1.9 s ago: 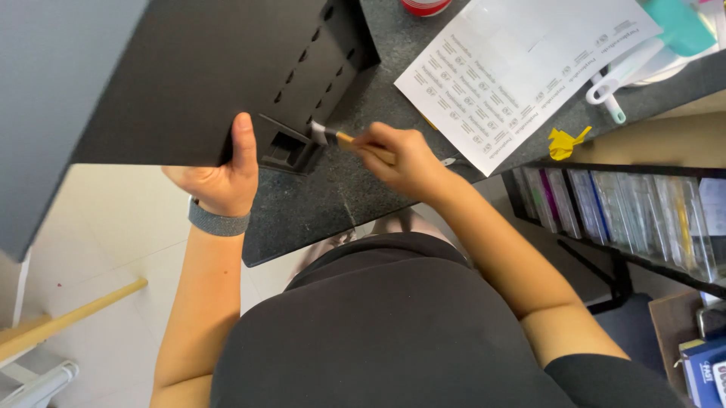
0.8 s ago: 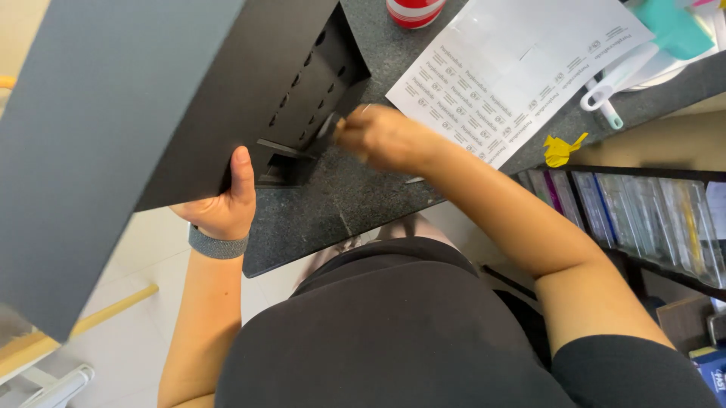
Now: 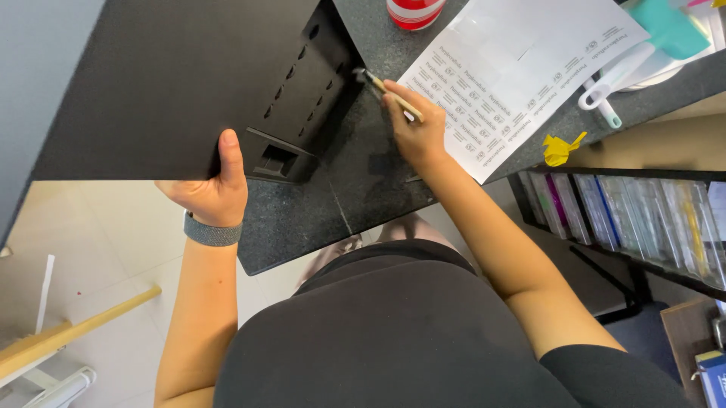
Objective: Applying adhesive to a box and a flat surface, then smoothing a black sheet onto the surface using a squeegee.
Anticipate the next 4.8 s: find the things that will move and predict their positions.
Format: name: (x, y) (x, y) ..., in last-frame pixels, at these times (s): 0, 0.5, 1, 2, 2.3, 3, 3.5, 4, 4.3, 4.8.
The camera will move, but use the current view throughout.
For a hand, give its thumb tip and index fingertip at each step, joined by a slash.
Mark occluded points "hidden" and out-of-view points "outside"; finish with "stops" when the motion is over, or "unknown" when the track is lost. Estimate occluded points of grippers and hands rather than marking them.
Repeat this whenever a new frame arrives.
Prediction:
black hinged presentation box: (204, 91) (209, 90) (201, 72) (214, 100) (220, 111) (209, 98) (215, 85) (214, 84) (216, 83) (226, 75)
wooden-handled brush with white bristles: (388, 94) (332, 130) (309, 141) (346, 149) (332, 143) (360, 172) (368, 162) stops
white printed sticker sheet: (513, 74) (513, 74) (513, 74) (513, 74) (513, 74) (513, 74) (509, 69) (572, 46) (615, 29) outside
left hand: (223, 128)/(198, 118) (218, 131)/(198, 122) (202, 121)/(185, 113) (219, 145)/(188, 139) (231, 147)/(204, 138) (218, 133)/(202, 126) (199, 125)/(199, 123) (206, 129)/(199, 129) (212, 137)/(205, 133) (211, 140)/(191, 129)
right hand: (376, 108)/(371, 99) (328, 139)/(319, 130) (308, 155)/(301, 141) (333, 152)/(332, 151) (324, 150)/(330, 152) (368, 186)/(352, 173) (467, 150)/(469, 140) outside outside (586, 65)/(575, 50)

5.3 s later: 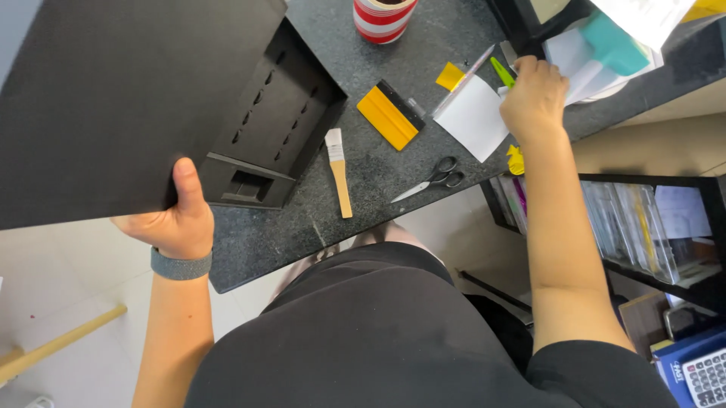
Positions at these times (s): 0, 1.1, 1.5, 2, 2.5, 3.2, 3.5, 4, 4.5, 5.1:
black hinged presentation box: (181, 108) (194, 113) (195, 118) (189, 139) (189, 152) (193, 147) (189, 149) (185, 143) (186, 143) (196, 135)
wooden-handled brush with white bristles: (339, 172) (339, 172) (339, 172) (339, 172) (339, 172) (339, 172) (339, 172) (339, 172) (326, 180) (296, 171)
small metal spatula with white and mint handle: (516, 65) (471, 155) (444, 188) (355, 218) (335, 181) (331, 186) (350, 171) (469, 103) stops
left hand: (177, 160)/(161, 151) (189, 164)/(185, 164) (191, 164)/(181, 160) (200, 163)/(163, 156) (200, 166)/(188, 164) (204, 165)/(191, 166) (196, 163)/(165, 155) (196, 164)/(168, 156) (195, 162)/(170, 156) (196, 161)/(160, 155)
right hand: (512, 89)/(520, 66) (469, 100)/(459, 113) (464, 105)/(450, 119) (355, 210)/(339, 201) (346, 183)/(327, 169) (347, 191)/(322, 174) (360, 172)/(347, 167) (354, 172)/(356, 166) (339, 184)/(345, 181) (315, 170)/(308, 171)

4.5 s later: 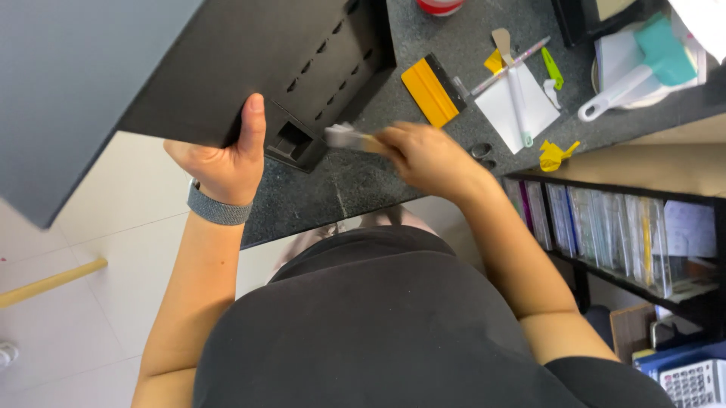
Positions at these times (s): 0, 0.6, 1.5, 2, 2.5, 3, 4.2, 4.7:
black hinged presentation box: (244, 74) (260, 64) (263, 61) (244, 39) (266, 53) (268, 60) (270, 64) (275, 66)
wooden-handled brush with white bristles: (369, 143) (346, 126) (374, 125) (345, 108) (377, 55) (393, 57) (335, 117) (380, 114)
left hand: (249, 97)/(226, 85) (254, 95)/(222, 79) (262, 111)/(217, 91) (245, 94)/(208, 80) (264, 102)/(222, 87) (267, 105)/(237, 92) (261, 103)/(230, 89) (265, 108)/(237, 93)
right hand: (379, 150)/(384, 148) (363, 129)/(354, 130) (384, 133)/(373, 133) (370, 131)/(342, 118) (379, 93)/(370, 50) (397, 92)/(390, 54) (362, 141)/(330, 118) (393, 135)/(373, 121)

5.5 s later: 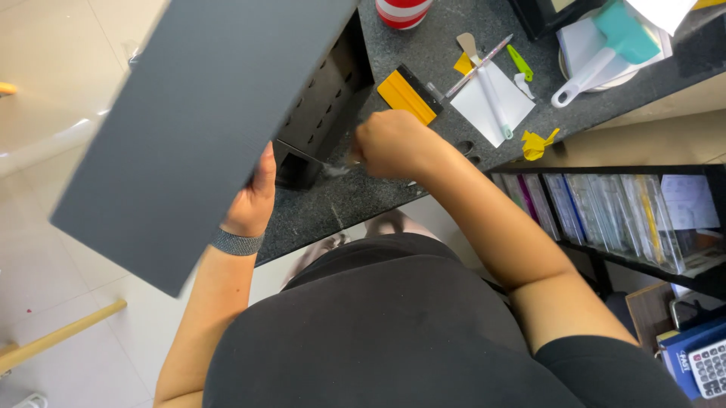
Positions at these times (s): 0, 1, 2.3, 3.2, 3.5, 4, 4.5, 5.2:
black hinged presentation box: (250, 113) (239, 99) (238, 28) (219, 72) (217, 72) (226, 79) (227, 78) (246, 97)
wooden-handled brush with white bristles: (352, 161) (405, 117) (342, 115) (373, 97) (324, 154) (321, 179) (306, 188) (286, 119)
left hand: (272, 138)/(239, 127) (242, 146)/(179, 140) (67, 2)/(94, 94) (128, 49)/(140, 119) (107, 49)/(125, 123) (108, 63)/(142, 126) (133, 78)/(156, 140) (191, 117)/(210, 125)
right hand: (376, 158)/(374, 159) (416, 135)/(406, 136) (355, 127)/(345, 119) (378, 106)/(374, 105) (332, 171)/(328, 166) (324, 180)/(324, 180) (307, 194)/(294, 192) (297, 142)/(288, 138)

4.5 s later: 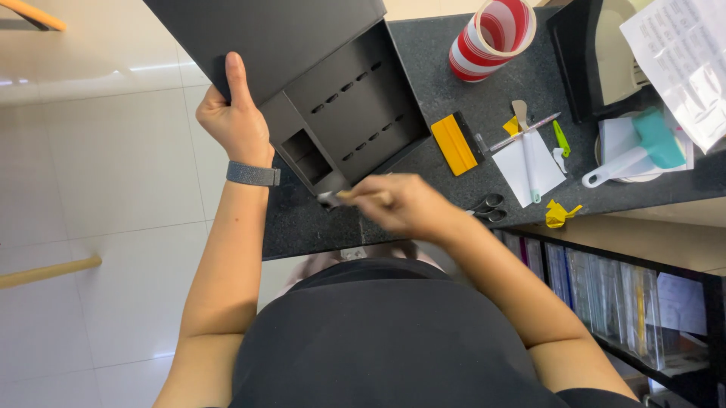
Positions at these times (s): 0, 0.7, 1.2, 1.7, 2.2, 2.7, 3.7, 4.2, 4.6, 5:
black hinged presentation box: (312, 79) (308, 99) (304, 96) (304, 108) (311, 105) (322, 102) (337, 106) (334, 108) (368, 140) (375, 147)
wooden-handled brush with white bristles: (356, 197) (353, 130) (395, 89) (389, 112) (333, 143) (332, 134) (405, 135) (435, 157) (408, 207) (493, 208)
left hand: (232, 56)/(229, 116) (254, 103)/(267, 115) (249, 102)/(263, 117) (258, 107)/(269, 118) (262, 106)/(272, 116) (263, 103)/(273, 122) (251, 35)/(242, 38) (249, 51)/(237, 57) (316, 137)/(319, 112) (330, 219)/(368, 188)
right hand: (356, 202)/(344, 198) (353, 153)/(347, 147) (394, 112)/(384, 100) (388, 126)/(378, 118) (340, 152)/(326, 148) (340, 146)/(331, 140) (418, 145)/(420, 149) (447, 157)/(443, 156) (424, 216)/(421, 210) (486, 212)/(484, 203)

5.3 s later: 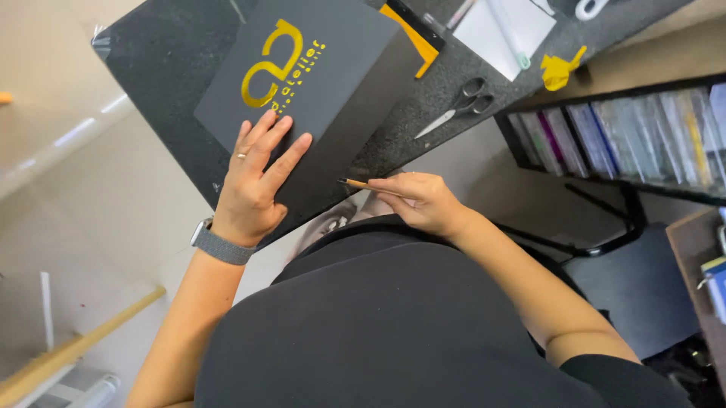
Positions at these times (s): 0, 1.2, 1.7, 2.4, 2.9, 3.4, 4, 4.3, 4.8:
black hinged presentation box: (304, 96) (299, 83) (285, 91) (280, 82) (188, 66) (246, 94) (281, 114) (254, 118) (230, 110)
wooden-handled brush with white bristles: (372, 188) (393, 194) outside (389, 7) (389, 7) (389, 7) (400, 1) outside (210, 162)
left hand: (297, 171)/(308, 136) (283, 170)/(305, 142) (296, 200)/(292, 158) (296, 181)/(284, 168) (150, 191)/(159, 125) (235, 164)/(206, 150) (255, 178)/(220, 148) (241, 182)/(196, 157) (234, 184)/(176, 170)
right hand: (381, 193)/(372, 185) (402, 188)/(394, 187) (421, 18)/(409, 9) (353, 91)/(371, 50) (273, 154)/(244, 156) (296, 220)/(260, 210) (302, 15)/outside (402, 18)/outside (267, 151)/(197, 146)

